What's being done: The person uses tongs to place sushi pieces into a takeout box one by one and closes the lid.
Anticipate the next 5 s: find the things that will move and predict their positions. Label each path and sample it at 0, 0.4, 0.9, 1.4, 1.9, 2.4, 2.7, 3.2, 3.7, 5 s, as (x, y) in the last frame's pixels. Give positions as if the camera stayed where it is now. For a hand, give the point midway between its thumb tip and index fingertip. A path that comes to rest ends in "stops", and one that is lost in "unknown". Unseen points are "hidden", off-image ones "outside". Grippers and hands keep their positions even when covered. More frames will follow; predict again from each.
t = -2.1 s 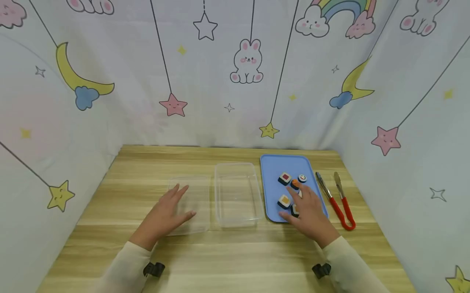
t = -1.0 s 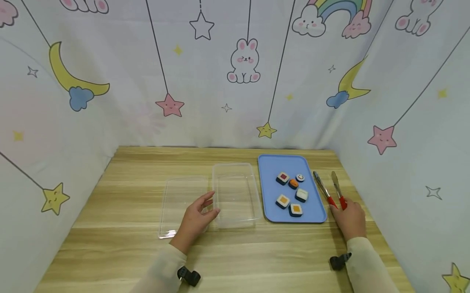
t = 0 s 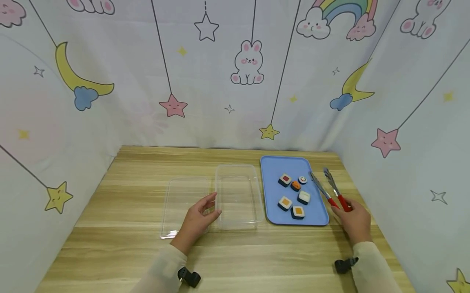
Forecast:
red-handled metal tongs: (334, 196) (321, 198) (320, 197) (320, 197) (318, 189) (301, 176) (278, 173) (251, 181) (248, 183) (298, 174)
orange roe sushi: (296, 186) (296, 186) (296, 185) (296, 184) (294, 176) (275, 164) (251, 163) (226, 176) (224, 180) (225, 182)
right hand: (331, 202) (321, 203) (320, 204) (320, 204) (319, 196) (304, 183) (282, 178) (254, 184) (249, 186) (299, 178)

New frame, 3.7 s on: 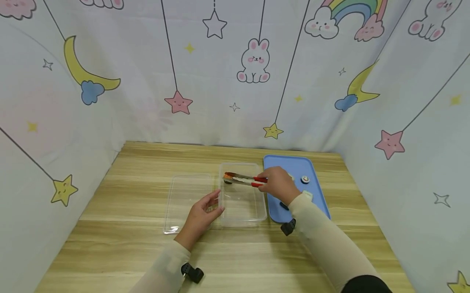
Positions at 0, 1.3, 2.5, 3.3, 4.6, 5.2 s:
red-handled metal tongs: (252, 181) (302, 173) (328, 192) (305, 175) (261, 181) (261, 178)
small round white sushi roll: (305, 179) hidden (306, 178) (278, 160) (237, 182) (240, 186)
right hand: (253, 184) (302, 178) (327, 198) (306, 181) (264, 184) (263, 182)

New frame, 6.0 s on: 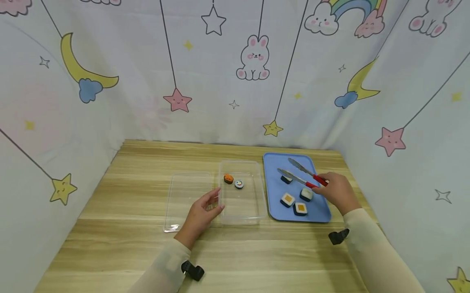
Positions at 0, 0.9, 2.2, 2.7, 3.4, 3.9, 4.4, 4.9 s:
red-handled metal tongs: (308, 179) (311, 187) (284, 172) (262, 184) (255, 190) (256, 189) (287, 178) (325, 195)
square sushi with red center: (286, 177) (288, 176) (254, 162) (234, 179) (228, 190) stops
right hand: (309, 183) (312, 191) (287, 177) (265, 186) (257, 192) (258, 190) (290, 182) (325, 199)

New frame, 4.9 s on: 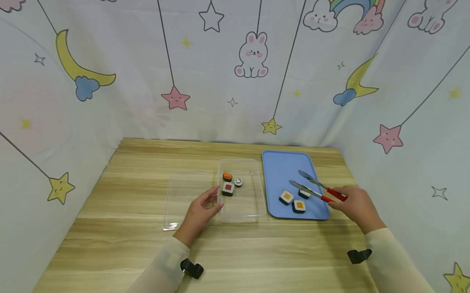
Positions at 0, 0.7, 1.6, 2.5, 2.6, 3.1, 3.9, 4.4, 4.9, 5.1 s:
red-handled metal tongs: (323, 193) (331, 203) (311, 185) (270, 187) (269, 187) (264, 187) (269, 181) (307, 185) (314, 206) (314, 206)
square sushi with pale center: (305, 193) (305, 192) (284, 171) (243, 185) (242, 186) (239, 189) stops
right hand: (323, 197) (332, 209) (313, 189) (272, 191) (271, 191) (266, 190) (272, 185) (308, 189) (316, 210) (316, 210)

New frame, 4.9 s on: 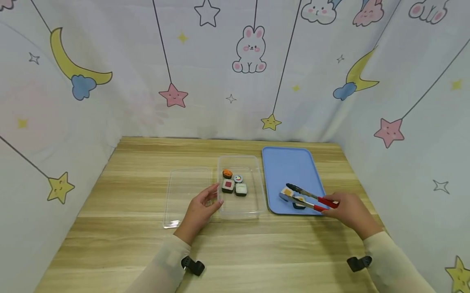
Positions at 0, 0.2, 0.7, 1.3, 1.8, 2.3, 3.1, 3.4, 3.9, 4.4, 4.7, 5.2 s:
red-handled metal tongs: (314, 202) (314, 202) (314, 197) (296, 178) (263, 186) (253, 192) (258, 190) (285, 181) (324, 207) (328, 214) (326, 211) (313, 192)
square sushi with yellow-orange center: (286, 194) (286, 193) (286, 187) (267, 168) (234, 183) (226, 195) (227, 199) stops
square sushi with yellow-orange center: (299, 203) (299, 203) (299, 203) (299, 203) (299, 203) (299, 203) (299, 203) (299, 203) (299, 203) (298, 202) (297, 198) (283, 179)
right hand: (316, 206) (316, 206) (316, 201) (300, 182) (267, 188) (256, 195) (262, 191) (288, 186) (325, 210) (331, 218) (329, 214) (316, 195)

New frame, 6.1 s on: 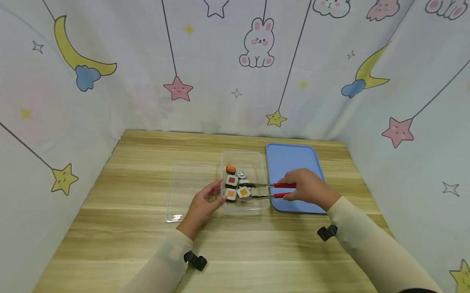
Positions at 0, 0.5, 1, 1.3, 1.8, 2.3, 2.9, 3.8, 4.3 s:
red-handled metal tongs: (272, 190) (269, 191) (290, 176) (333, 178) (341, 188) (341, 191) stops
left hand: (221, 187) (221, 188) (221, 188) (222, 188) (222, 188) (222, 187) (186, 178) (180, 182) (176, 182)
right hand: (275, 192) (272, 193) (293, 180) (328, 183) (336, 194) (338, 188) (257, 170) (203, 200) (208, 198)

